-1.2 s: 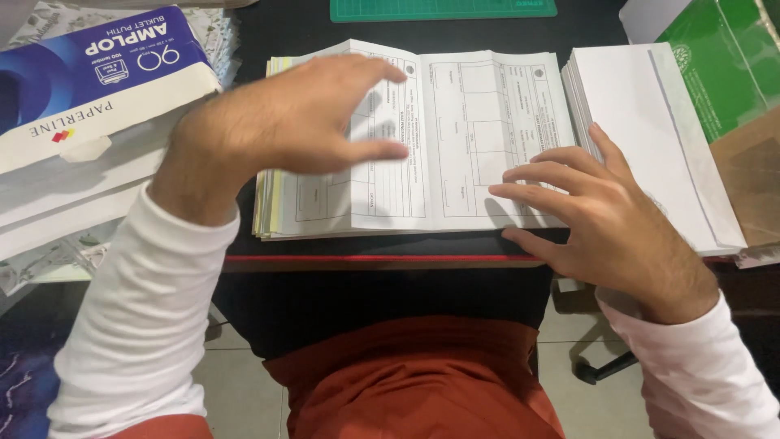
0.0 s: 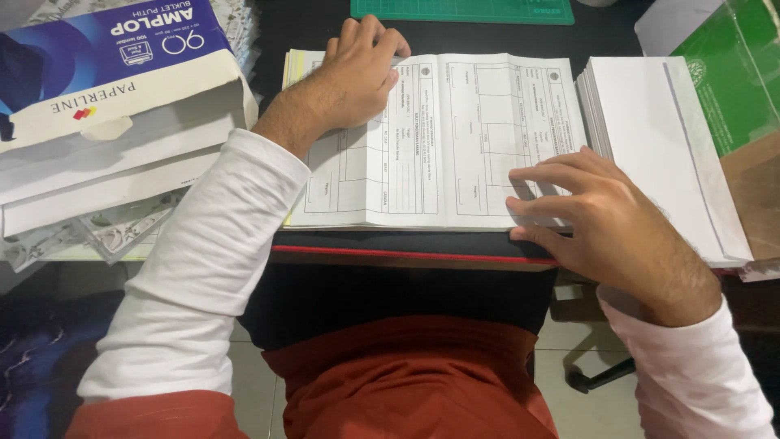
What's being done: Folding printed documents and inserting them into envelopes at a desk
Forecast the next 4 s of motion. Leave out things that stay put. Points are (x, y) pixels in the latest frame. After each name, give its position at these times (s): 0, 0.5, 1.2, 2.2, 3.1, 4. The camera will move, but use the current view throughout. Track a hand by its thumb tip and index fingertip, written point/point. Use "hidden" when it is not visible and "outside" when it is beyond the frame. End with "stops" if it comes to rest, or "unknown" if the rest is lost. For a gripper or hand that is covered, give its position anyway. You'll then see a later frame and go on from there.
left hand: (392, 72)/(402, 60) (513, 153)/(539, 110) (471, 120)/(480, 76) (402, 192)/(420, 91) (188, 151)/(180, 143) (87, 196)/(110, 214)
right hand: (516, 234)/(511, 215) (512, 234)/(505, 208) (508, 215)/(512, 211) (445, 212)/(457, 148) (453, 186)/(466, 156) (443, 205)/(443, 179)

